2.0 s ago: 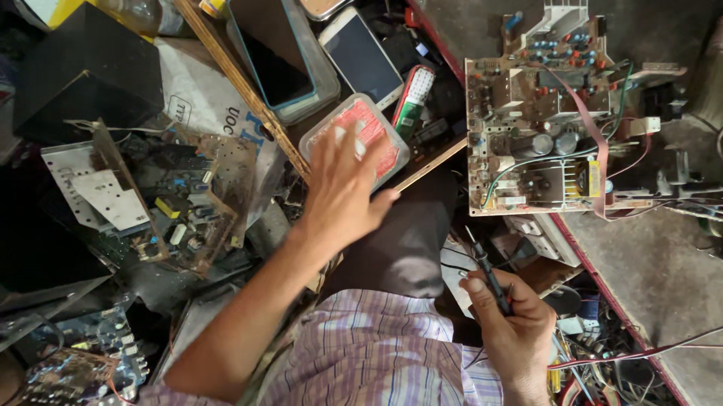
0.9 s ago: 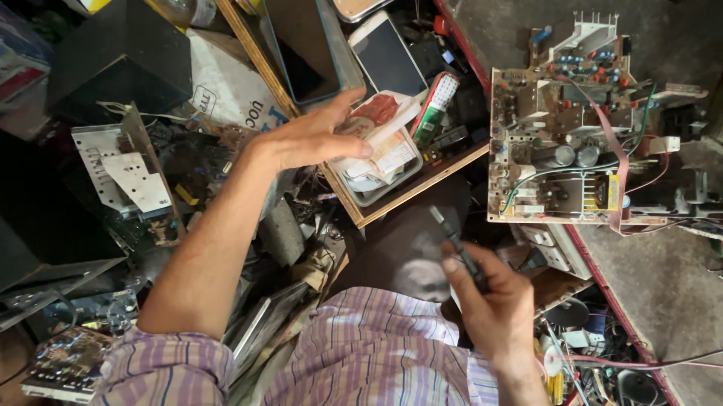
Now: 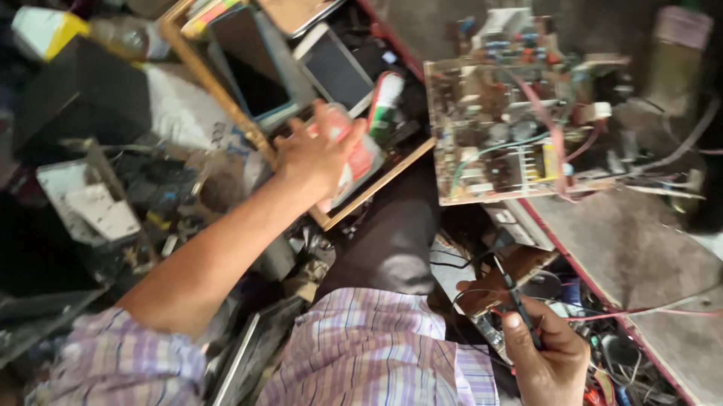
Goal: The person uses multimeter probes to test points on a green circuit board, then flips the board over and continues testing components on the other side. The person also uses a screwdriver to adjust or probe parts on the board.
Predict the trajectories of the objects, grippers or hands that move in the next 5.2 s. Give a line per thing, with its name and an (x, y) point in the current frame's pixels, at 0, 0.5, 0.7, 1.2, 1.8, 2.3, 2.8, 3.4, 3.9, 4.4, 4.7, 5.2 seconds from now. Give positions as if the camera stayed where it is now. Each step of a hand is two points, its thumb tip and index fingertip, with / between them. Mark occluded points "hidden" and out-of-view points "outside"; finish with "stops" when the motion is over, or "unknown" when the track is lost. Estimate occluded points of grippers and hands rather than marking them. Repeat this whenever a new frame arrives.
black multimeter probe: (516, 300) (566, 357) (540, 346) (507, 356) (469, 260) (519, 216) (520, 207) (523, 203) (525, 202) (526, 205) (520, 207) (514, 232)
red multimeter probe: hidden hidden hidden hidden outside (583, 320) (559, 244) stops
left hand: (324, 209)/(362, 120) (329, 173)/(359, 117) (438, 270)/(444, 250) (493, 327)/(520, 321) (505, 268)/(520, 244) (533, 215)/(552, 201) (527, 203)/(553, 191) (531, 197)/(553, 186) (535, 197)/(554, 188) (534, 198)/(557, 189) (534, 204)/(549, 192) (539, 217)/(550, 218)
right hand: (509, 318)/(507, 301) (570, 380)/(556, 358) (557, 385)/(542, 352) (529, 377)/(508, 350) outside (564, 296)/(564, 275) (544, 216)/(560, 221) (545, 213)/(561, 217) (546, 212)/(564, 216) (546, 213)/(563, 216) (542, 212)/(559, 219) (548, 216)/(561, 223)

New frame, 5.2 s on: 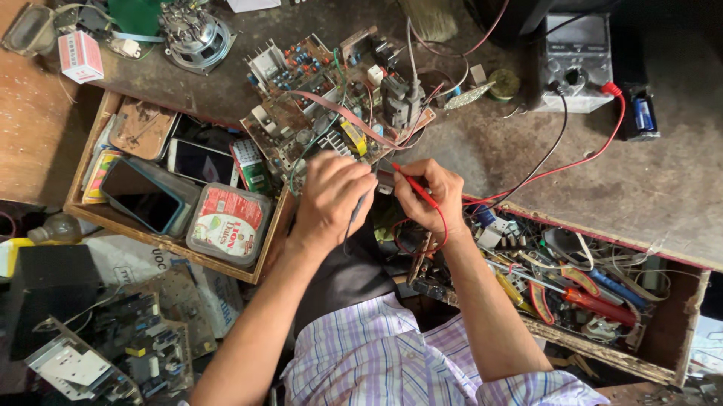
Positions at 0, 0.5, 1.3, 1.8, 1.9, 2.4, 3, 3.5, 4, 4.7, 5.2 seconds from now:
black multimeter probe: (359, 204) (362, 193) (362, 182) (360, 181) (359, 181) (362, 179) (366, 178) (351, 199) (357, 195) (357, 203) (358, 203)
left hand: (373, 182)/(370, 179) (377, 169)/(379, 165) (389, 162)/(392, 162) (386, 161)/(391, 161) (385, 161)/(391, 160) (385, 159)/(389, 160) (385, 159)/(386, 161) (370, 178)/(364, 179) (366, 178)/(361, 179) stops

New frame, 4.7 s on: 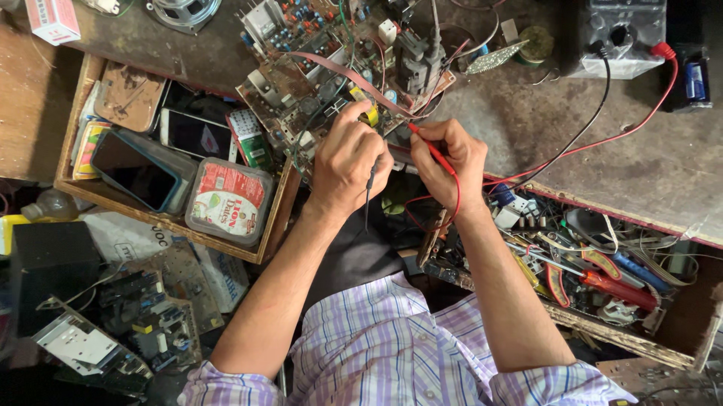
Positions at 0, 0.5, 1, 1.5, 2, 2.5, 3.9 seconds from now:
black multimeter probe: (372, 176) (373, 175) (370, 161) (467, 283) outside hidden outside
red multimeter probe: (434, 151) (431, 155) (429, 157) (516, 318) outside hidden outside
left hand: (377, 143)/(374, 149) (379, 141)/(375, 150) (380, 138)/(374, 141) (483, 298)/(479, 246) (579, 373)/(592, 361) (668, 356)/(685, 346) (296, 124)/(261, 89)
right hand: (417, 136)/(426, 139) (411, 138)/(419, 138) (413, 147)/(419, 148) (474, 316)/(476, 268) outside outside (529, 269)/(546, 271)

